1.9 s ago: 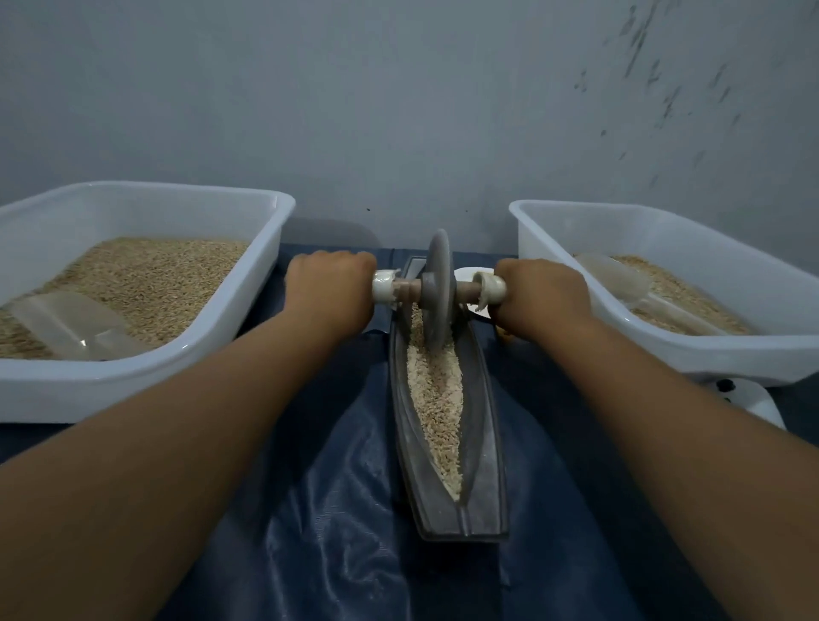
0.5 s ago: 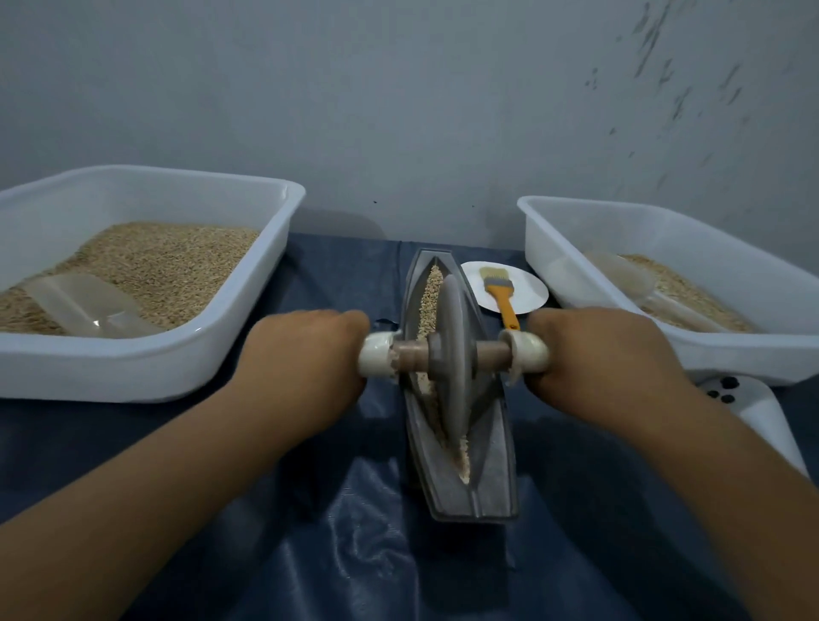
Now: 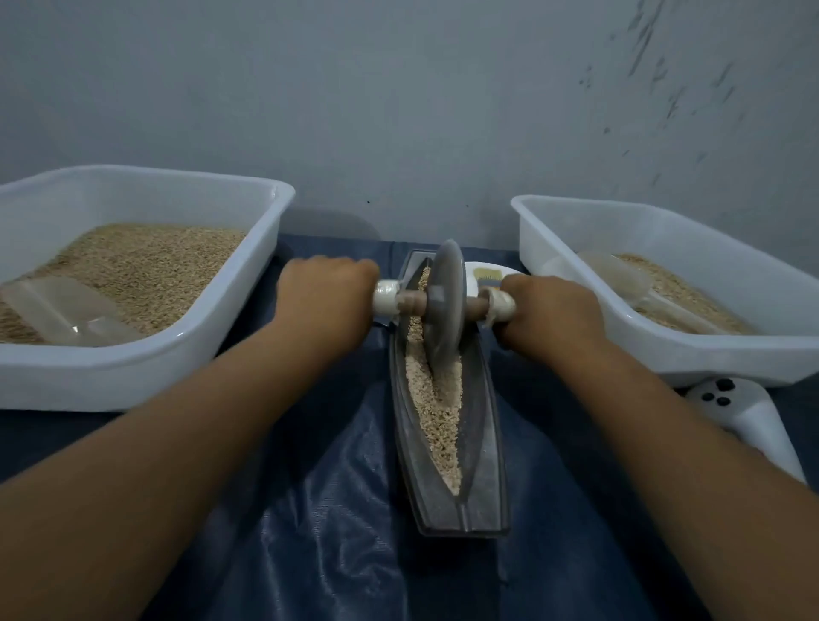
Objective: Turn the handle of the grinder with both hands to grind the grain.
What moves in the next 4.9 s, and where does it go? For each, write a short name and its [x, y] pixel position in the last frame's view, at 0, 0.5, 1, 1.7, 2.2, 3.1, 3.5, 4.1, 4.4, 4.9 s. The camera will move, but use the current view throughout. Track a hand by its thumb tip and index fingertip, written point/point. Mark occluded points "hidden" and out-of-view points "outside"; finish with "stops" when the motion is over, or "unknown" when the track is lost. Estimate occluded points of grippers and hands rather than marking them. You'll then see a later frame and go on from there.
metal grinding wheel with wooden axle handles: [445, 305] [444, 342] [444, 328] [455, 383] [432, 301] [440, 287] [450, 365] [439, 287] [443, 335] [441, 316]
left hand: [364, 305]/[362, 292] [356, 340]/[350, 333] [359, 325]/[354, 317] [345, 382]/[339, 367] [361, 310]/[351, 300] [361, 287]/[362, 277] [353, 361]/[341, 354] [362, 289]/[361, 279] [356, 335]/[352, 328] [361, 316]/[354, 309]
right hand: [503, 317]/[508, 311] [521, 355]/[534, 348] [506, 337]/[519, 331] [548, 415]/[552, 397] [510, 318]/[514, 300] [495, 301]/[507, 288] [530, 380]/[554, 375] [507, 309]/[514, 295] [521, 347]/[531, 342] [509, 324]/[508, 311]

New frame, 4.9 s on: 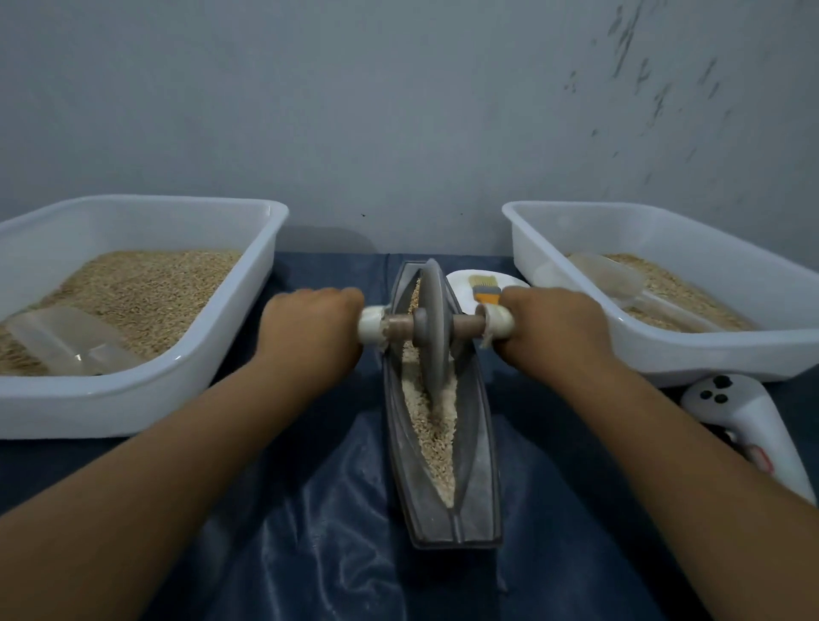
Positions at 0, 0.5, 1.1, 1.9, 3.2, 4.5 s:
metal grinding wheel with wooden axle handles: [434, 327] [440, 351] [426, 307] [443, 365] [430, 301] [433, 305]
left hand: [355, 330]/[348, 324] [351, 350]/[343, 345] [355, 313]/[350, 308] [345, 364]/[336, 359] [352, 302]/[350, 295] [350, 304]/[348, 298]
right hand: [502, 331]/[500, 318] [508, 362]/[525, 353] [501, 321]/[507, 307] [516, 376]/[534, 371] [504, 321]/[510, 305] [500, 318]/[503, 305]

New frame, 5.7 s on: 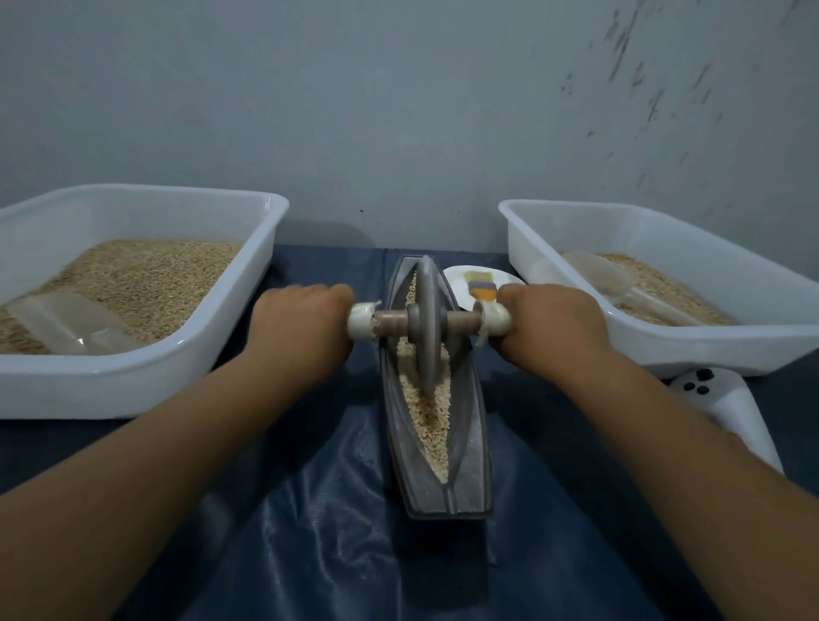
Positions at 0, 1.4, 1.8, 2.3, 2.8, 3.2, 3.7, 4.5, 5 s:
metal grinding wheel with wooden axle handles: [427, 323] [442, 380] [424, 295] [434, 364] [422, 305] [432, 321] [439, 344] [442, 377] [427, 294]
left hand: [346, 325]/[338, 321] [308, 410]/[298, 388] [341, 298]/[340, 293] [320, 374]/[309, 367] [348, 314]/[343, 305] [344, 322]/[339, 315] [352, 341]/[344, 332] [329, 398]/[321, 381] [359, 295]/[355, 288]
right hand: [502, 329]/[510, 325] [535, 385]/[558, 378] [496, 309]/[500, 296] [518, 365]/[541, 360] [495, 316]/[500, 305] [496, 332]/[499, 321] [501, 358]/[518, 354] [517, 383]/[540, 372] [488, 313]/[495, 300]

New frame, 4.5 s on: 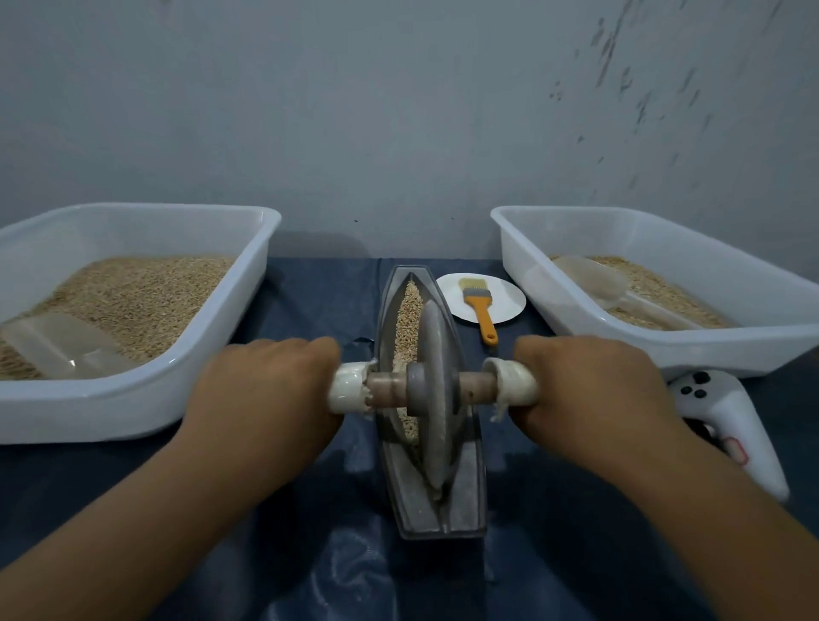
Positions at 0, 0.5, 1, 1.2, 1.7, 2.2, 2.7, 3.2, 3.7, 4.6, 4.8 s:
metal grinding wheel with wooden axle handles: [435, 389] [420, 304] [433, 385] [431, 373] [421, 318] [430, 379] [419, 316] [438, 391] [417, 302] [422, 328] [415, 305]
left hand: [323, 413]/[313, 397] [352, 308]/[348, 301] [328, 401]/[319, 392] [340, 378]/[327, 368] [352, 324]/[346, 314] [327, 397]/[319, 378] [350, 324]/[342, 315] [322, 414]/[312, 399] [343, 306]/[341, 300] [344, 333]/[339, 327] [343, 314]/[340, 309]
right hand: [511, 393]/[533, 381] [483, 321]/[488, 309] [512, 393]/[530, 384] [503, 383]/[521, 377] [488, 328]/[481, 317] [507, 385]/[526, 379] [489, 327]/[487, 316] [518, 401]/[541, 390] [476, 310]/[484, 300] [489, 335]/[491, 327] [478, 308]/[485, 299]

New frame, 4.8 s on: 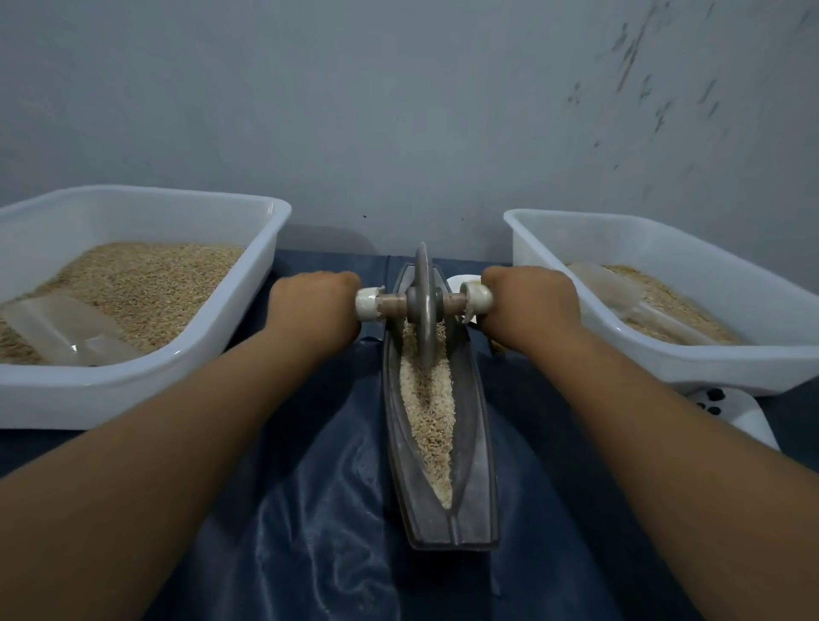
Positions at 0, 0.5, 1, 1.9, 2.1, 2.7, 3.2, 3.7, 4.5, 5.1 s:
metal grinding wheel with wooden axle handles: [425, 305] [443, 396] [426, 301] [429, 330] [427, 303] [454, 393] [432, 303] [450, 395] [429, 347] [426, 322]
left hand: [352, 310]/[349, 305] [332, 414]/[318, 399] [352, 308]/[345, 302] [348, 332]/[344, 327] [349, 306]/[346, 299] [335, 390]/[326, 381] [354, 303]/[353, 296] [324, 406]/[317, 392] [343, 356]/[333, 350] [352, 326]/[344, 322]
right hand: [489, 311]/[498, 303] [526, 402]/[547, 391] [490, 308]/[496, 302] [496, 336]/[501, 326] [490, 316]/[502, 307] [520, 410]/[554, 404] [484, 320]/[493, 308] [527, 410]/[561, 406] [504, 351]/[508, 341] [498, 333]/[501, 323]

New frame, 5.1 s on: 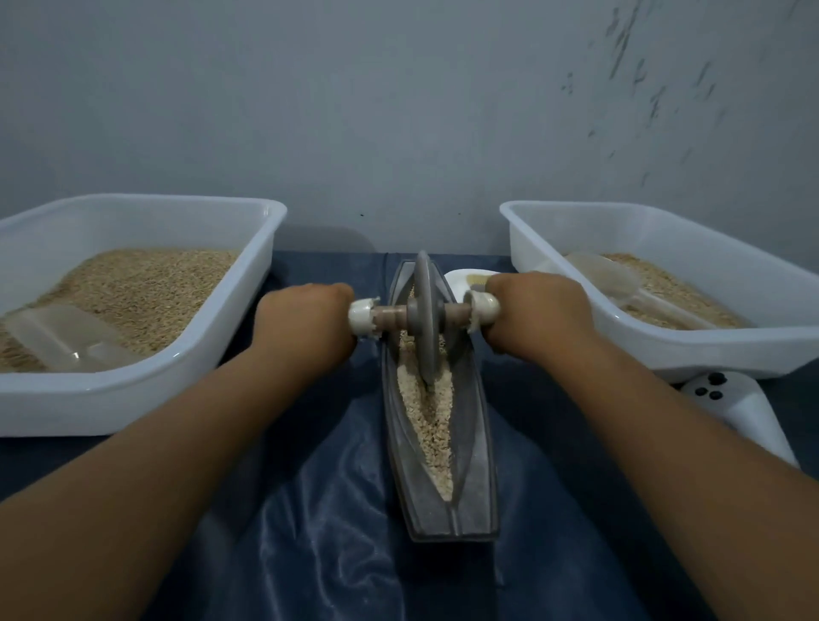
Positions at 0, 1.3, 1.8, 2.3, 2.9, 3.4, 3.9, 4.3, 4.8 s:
metal grinding wheel with wooden axle handles: [425, 316] [428, 303] [440, 379] [427, 299] [448, 384] [428, 299] [429, 357] [436, 358] [428, 319]
left hand: [350, 323]/[342, 319] [350, 304]/[348, 299] [327, 399]/[317, 387] [349, 300]/[345, 295] [322, 395]/[318, 382] [349, 303]/[347, 297] [342, 366]/[330, 360] [341, 361]/[331, 357] [350, 326]/[346, 320]
right hand: [497, 325]/[499, 315] [495, 320]/[501, 309] [523, 381]/[548, 375] [491, 314]/[500, 302] [520, 397]/[546, 383] [489, 309]/[499, 300] [505, 355]/[517, 347] [507, 362]/[523, 359] [494, 320]/[489, 311]

